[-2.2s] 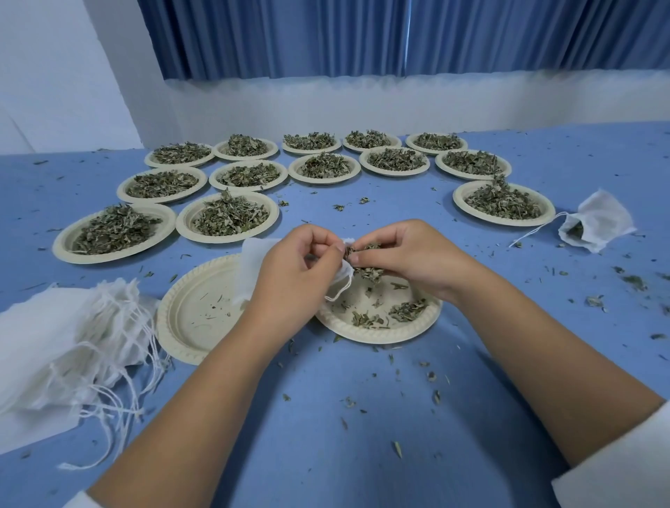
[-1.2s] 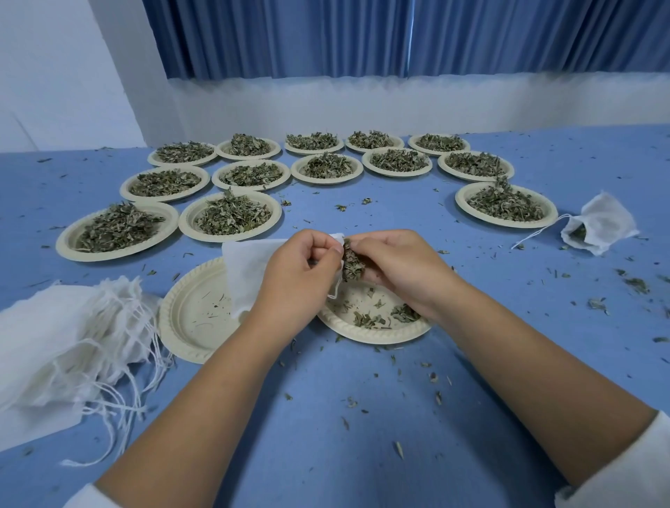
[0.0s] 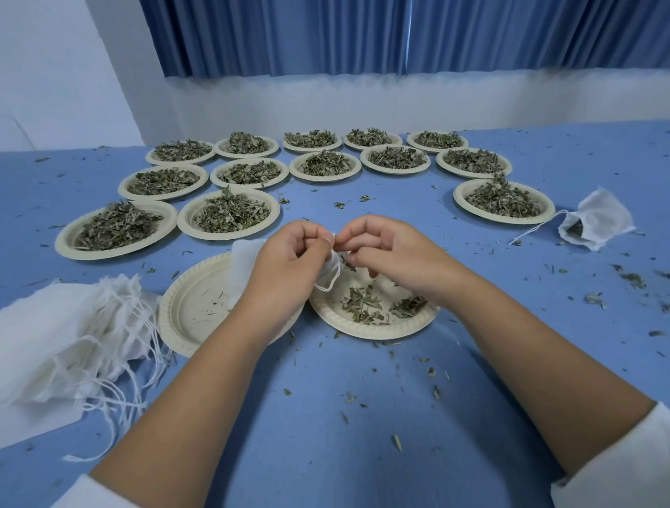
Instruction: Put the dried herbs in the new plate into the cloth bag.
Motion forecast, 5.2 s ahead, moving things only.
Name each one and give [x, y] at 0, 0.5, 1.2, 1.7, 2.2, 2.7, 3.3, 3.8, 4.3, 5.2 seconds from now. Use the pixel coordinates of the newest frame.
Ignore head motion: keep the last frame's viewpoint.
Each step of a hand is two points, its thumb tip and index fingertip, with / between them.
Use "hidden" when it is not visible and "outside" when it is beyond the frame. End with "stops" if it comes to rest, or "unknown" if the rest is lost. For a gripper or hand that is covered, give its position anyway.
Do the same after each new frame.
white drawstring cloth bag: [249, 262] [326, 261] [336, 262] [348, 265] [285, 252] [337, 252] [332, 250] stops
clump of dried herbs: [377, 307] [377, 307] [377, 307] [377, 307] [377, 307] [377, 307] [377, 307] [377, 307] [377, 307] [354, 305]
left hand: [327, 240]/[335, 240] [323, 234]/[330, 236] [332, 234]/[338, 238] [340, 244]/[350, 250] [357, 243]/[362, 251] [330, 231]/[336, 235] [320, 229]/[330, 229] [311, 228]/[320, 228] [316, 230]/[325, 231] [311, 232]/[319, 233]
right hand: [349, 257]/[335, 243] [338, 251]/[334, 247] [339, 260]/[326, 247] [334, 264]/[334, 265] [338, 254]/[337, 255] [336, 260]/[322, 254] [340, 256]/[340, 268] [396, 259]/[355, 277] [400, 265]/[375, 289] [360, 321]/[330, 286]

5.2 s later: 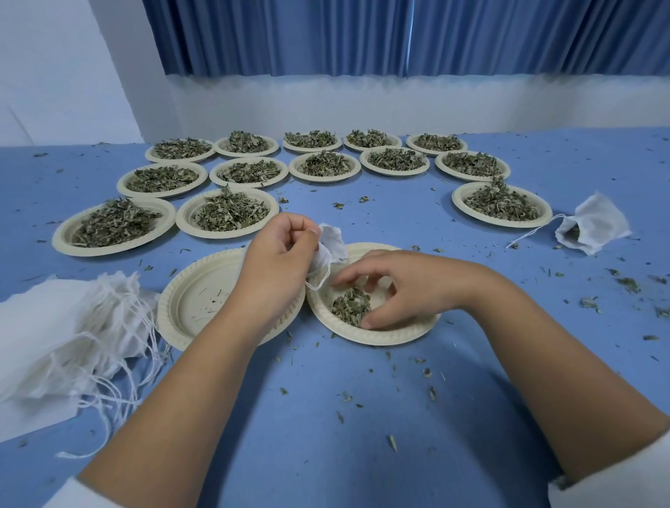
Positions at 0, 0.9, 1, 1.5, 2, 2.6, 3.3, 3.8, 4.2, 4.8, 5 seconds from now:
white drawstring cloth bag: [327, 249] [324, 249] [324, 248] [335, 252] [321, 249] [327, 261] [328, 247] [350, 264] [321, 239] [325, 249] [326, 250]
clump of dried herbs: [352, 305] [353, 295] [361, 271] [360, 220] [338, 232] hidden hidden hidden hidden hidden hidden
left hand: [310, 232]/[318, 233] [307, 232]/[317, 230] [308, 232]/[317, 232] [326, 226]/[333, 232] [316, 221]/[324, 225] [326, 231]/[332, 235] [319, 223]/[326, 226] [345, 239]/[352, 244] [300, 217]/[310, 221] [312, 229]/[321, 231] [312, 229]/[320, 232]
right hand: [357, 321]/[328, 286] [340, 303]/[335, 297] [350, 276]/[346, 269] [356, 213]/[360, 206] [335, 240]/[331, 226] [342, 248]/[317, 236] [347, 233]/[345, 221] [337, 262]/[335, 259] [378, 236]/[360, 243] [389, 269]/[365, 285] [377, 266]/[344, 275]

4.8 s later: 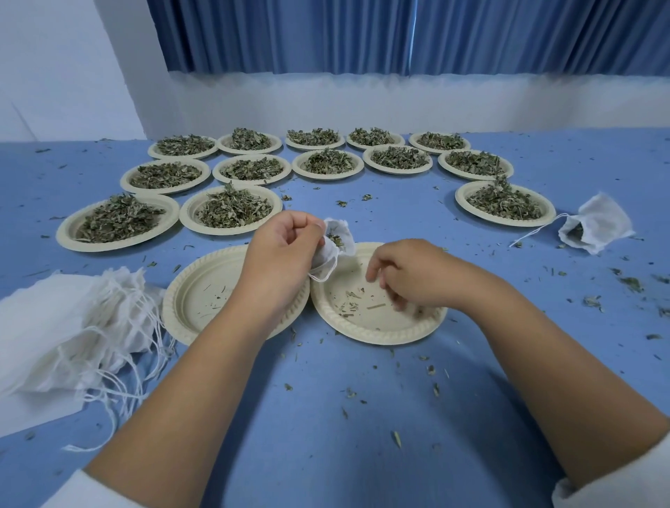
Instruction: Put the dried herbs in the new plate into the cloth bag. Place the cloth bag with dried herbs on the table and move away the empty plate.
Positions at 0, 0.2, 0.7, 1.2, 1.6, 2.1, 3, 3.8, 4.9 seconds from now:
white drawstring cloth bag: [330, 246] [331, 247] [331, 247] [332, 247] [331, 245] [335, 248] [344, 241] [376, 211] [455, 216]
left hand: [317, 226]/[326, 228] [317, 226]/[325, 229] [317, 226]/[325, 228] [319, 228]/[326, 230] [318, 226]/[324, 229] [329, 226]/[336, 228] [335, 219]/[341, 225] [360, 252]/[362, 234] [327, 263]/[329, 253]
right hand: [393, 266]/[369, 283] [381, 264]/[348, 273] [363, 283]/[338, 279] [342, 305]/[328, 306] [355, 284]/[350, 278] [349, 243]/[357, 233] [350, 237]/[342, 238] [404, 208]/[396, 208] [395, 254]/[403, 263]

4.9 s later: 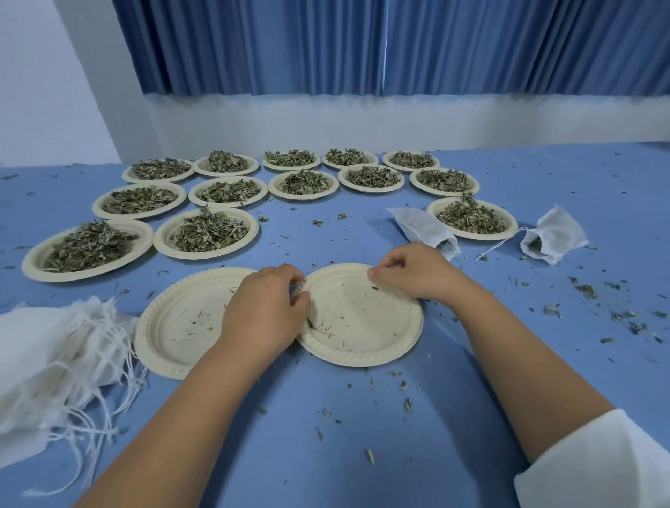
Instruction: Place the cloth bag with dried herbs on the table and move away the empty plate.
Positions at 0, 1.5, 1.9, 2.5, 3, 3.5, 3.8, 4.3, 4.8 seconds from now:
beige paper plate: [358, 314] [197, 324] [188, 326] [171, 329] stops
white drawstring cloth bag: hidden outside outside [199, 226] [232, 211] [229, 202] [210, 184] [198, 219] [206, 198]
beige paper plate: [206, 234] [206, 234] [206, 234] [206, 234] [206, 234] [206, 234] [206, 234] [199, 230] [272, 237]
left hand: [302, 284]/[304, 274] [207, 275]/[208, 279] unknown
right hand: [368, 271]/[376, 280] [200, 248]/[192, 255] [35, 352]/outside [244, 208]/[227, 211] [258, 222]/[264, 208] [248, 225]/[251, 196] [251, 236]/[243, 228] [250, 238]/[252, 243] [310, 241]/[313, 238]

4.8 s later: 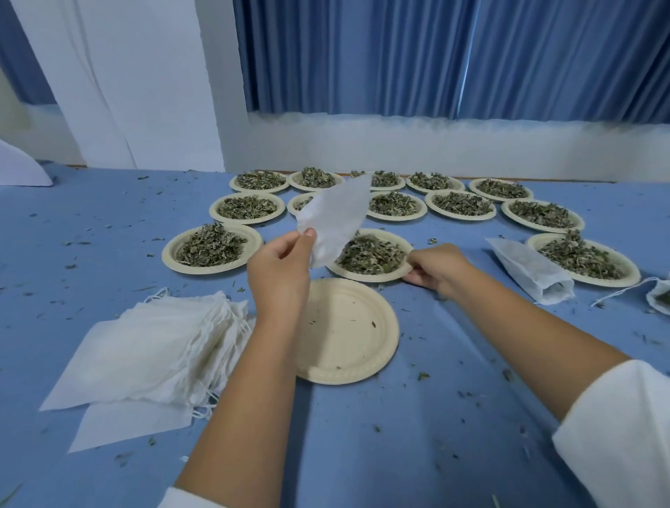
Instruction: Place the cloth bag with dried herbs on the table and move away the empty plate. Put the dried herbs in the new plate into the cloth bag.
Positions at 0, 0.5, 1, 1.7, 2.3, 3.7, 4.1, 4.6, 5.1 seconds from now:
white drawstring cloth bag: [335, 217] [354, 234] [353, 240] [426, 256] [403, 266] [412, 284] [409, 293] [406, 301] [365, 266]
beige paper plate: [368, 256] [441, 293] [441, 345] [447, 348] stops
clump of dried herbs: hidden hidden hidden hidden hidden [458, 284] [434, 282] [423, 280] [433, 278]
left hand: [310, 228]/[319, 244] [324, 234]/[335, 255] [331, 236]/[337, 257] [422, 274]/[425, 270] [380, 251]/[387, 257] [405, 269]/[410, 269] [413, 275]/[422, 279] [406, 273]/[417, 279] [421, 274]/[428, 279]
right hand: [406, 263]/[408, 260] [485, 278]/[479, 277] [460, 297]/[445, 296] [418, 261]/[411, 271] [427, 269]/[419, 280] [451, 279]/[450, 262] [435, 281]/[434, 262] [420, 297]/[430, 287] [427, 296]/[414, 293]

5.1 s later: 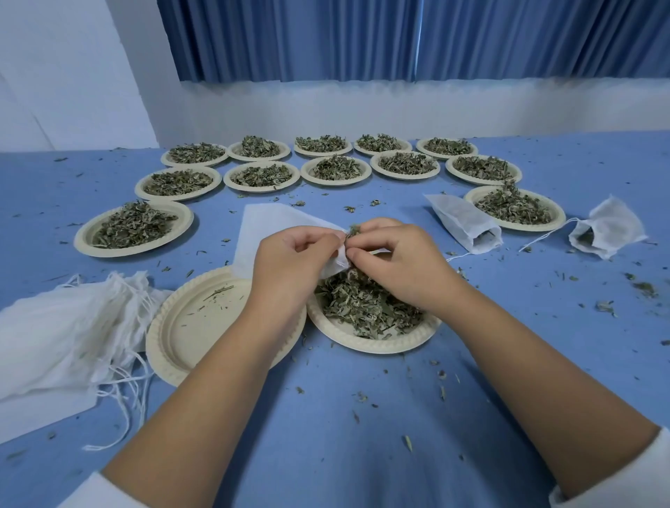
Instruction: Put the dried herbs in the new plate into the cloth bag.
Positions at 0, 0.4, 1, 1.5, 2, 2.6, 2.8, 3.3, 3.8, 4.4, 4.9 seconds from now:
white drawstring cloth bag: [281, 228] [311, 231] [345, 247] [336, 244] [347, 255] [330, 253] [329, 253] [329, 252] [328, 253] [330, 259] [328, 264]
clump of dried herbs: [354, 235] [357, 242] [361, 254] [345, 249] [358, 252] hidden hidden hidden hidden hidden hidden
clump of dried herbs: hidden hidden hidden hidden hidden [360, 294] [360, 294] [359, 288] [356, 288] [356, 236] [351, 244]
left hand: [340, 232]/[346, 236] [342, 234]/[351, 236] [348, 238]/[355, 244] [331, 233]/[338, 234] [344, 236]/[350, 241] [321, 231]/[329, 235] [316, 232]/[324, 236] [315, 234]/[324, 239] [315, 232]/[323, 237] [318, 234]/[328, 238] [326, 234]/[335, 237]
right hand: [350, 255]/[335, 253] [349, 244]/[362, 231] [345, 249]/[357, 245] [352, 245]/[355, 240] [357, 248]/[346, 242] [359, 264]/[348, 262] [340, 315]/[332, 276] [343, 299]/[333, 282] [344, 300]/[333, 282] [355, 248]/[356, 240] [350, 256]/[353, 249]

